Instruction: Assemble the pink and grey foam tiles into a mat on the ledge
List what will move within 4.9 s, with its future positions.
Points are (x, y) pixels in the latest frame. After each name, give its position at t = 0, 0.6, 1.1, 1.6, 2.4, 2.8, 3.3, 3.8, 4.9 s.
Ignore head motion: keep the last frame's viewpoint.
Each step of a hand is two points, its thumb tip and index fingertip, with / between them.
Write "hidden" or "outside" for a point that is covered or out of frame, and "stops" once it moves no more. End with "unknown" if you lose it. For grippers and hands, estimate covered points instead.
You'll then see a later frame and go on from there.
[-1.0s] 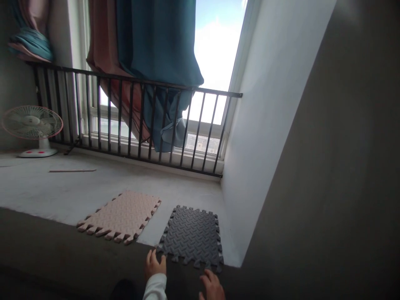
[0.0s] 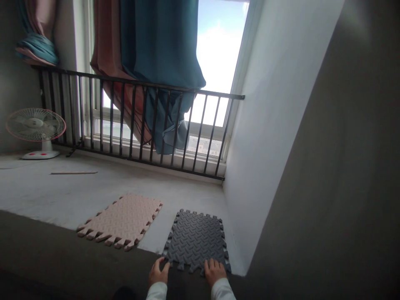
grey foam tile: (197, 239) (204, 241) (207, 241) (205, 241) (206, 241) (207, 240) (209, 236) stops
pink foam tile: (124, 218) (124, 218) (124, 218) (124, 218) (124, 218) (124, 218) (127, 218) (157, 220) (173, 235)
left hand: (164, 262)/(163, 258) (171, 266)/(171, 259) (174, 271)/(174, 258) (175, 270)/(174, 258) (177, 275)/(176, 261) (165, 259)/(166, 249) (131, 246)/(132, 242) (173, 239)/(174, 235) (195, 276)/(199, 264)
right hand: (209, 267)/(204, 261) (220, 268)/(214, 264) (223, 276)/(217, 269) (222, 244)/(216, 239) (221, 265)/(220, 247) (222, 270)/(222, 255) (223, 274)/(222, 252) stops

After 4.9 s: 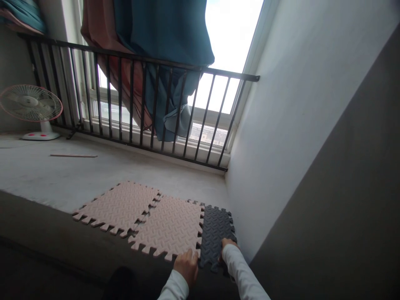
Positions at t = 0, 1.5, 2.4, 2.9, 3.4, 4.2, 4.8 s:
pink foam tile: (171, 225) (170, 224) (157, 219) (152, 216) stops
left hand: (193, 267)/(197, 255) (196, 273)/(202, 254) (182, 250)/(187, 236) (173, 244)/(179, 236) (171, 244)/(178, 238) (173, 244)/(180, 239) (178, 250)/(175, 237)

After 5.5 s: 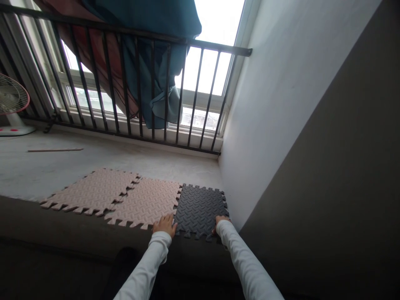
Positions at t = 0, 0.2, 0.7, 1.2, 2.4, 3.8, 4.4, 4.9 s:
pink foam tile: (96, 191) (96, 191) (96, 191) (96, 191) (96, 191) (96, 191) (97, 189) (126, 182)
left hand: (175, 223)/(174, 215) (176, 219)/(175, 213) (176, 213)/(175, 207) (178, 204)/(178, 199) (179, 198)/(179, 193) (181, 194)/(181, 191) (103, 213)/(97, 216) (145, 189)/(142, 192)

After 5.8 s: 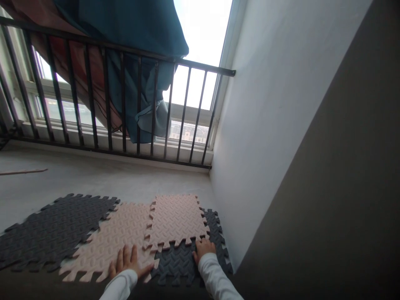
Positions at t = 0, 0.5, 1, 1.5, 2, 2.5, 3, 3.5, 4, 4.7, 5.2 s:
pink foam tile: (177, 219) (174, 212) (188, 200) (193, 194) stops
right hand: (196, 252)/(196, 243) (191, 234)/(192, 226) (201, 216)/(201, 213) (205, 209)/(204, 207) (205, 210)/(205, 206) (205, 210)/(204, 206) (207, 209)/(206, 209) (206, 210)/(205, 210) (202, 213)/(204, 211) (198, 213)/(207, 209) (189, 214)/(195, 208)

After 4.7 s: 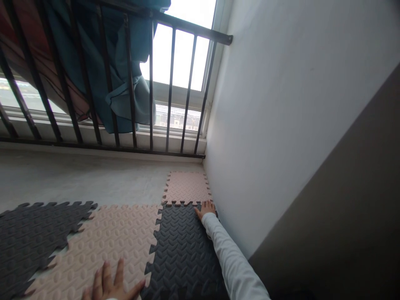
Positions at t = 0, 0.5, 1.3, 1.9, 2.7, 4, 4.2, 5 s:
right hand: (194, 208)/(202, 201) (184, 210)/(190, 202) (176, 203)/(178, 198) (176, 207)/(176, 205) (163, 211)/(167, 206) (165, 212)/(172, 205) (162, 213)/(170, 205) (197, 243)/(198, 220)

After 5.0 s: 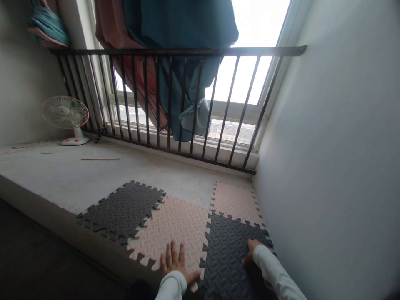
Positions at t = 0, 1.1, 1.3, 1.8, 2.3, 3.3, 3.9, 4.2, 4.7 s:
grey foam tile: (124, 210) (126, 201) (145, 189) (188, 190) (191, 189) stops
left hand: (196, 271)/(181, 244) (135, 213)/(131, 215) (163, 194)/(158, 195) (202, 207)/(201, 208) (207, 206)/(206, 207) (210, 209)/(209, 207) (210, 208)/(210, 209) (211, 210)/(210, 208) (208, 215)/(205, 207)
right hand: (246, 264)/(247, 241) (246, 267)/(242, 242) (246, 269)/(243, 242) (241, 263)/(241, 235) (240, 263)/(241, 235) (246, 272)/(242, 236) (246, 272)/(242, 235) (239, 261)/(242, 238) (238, 259)/(241, 238)

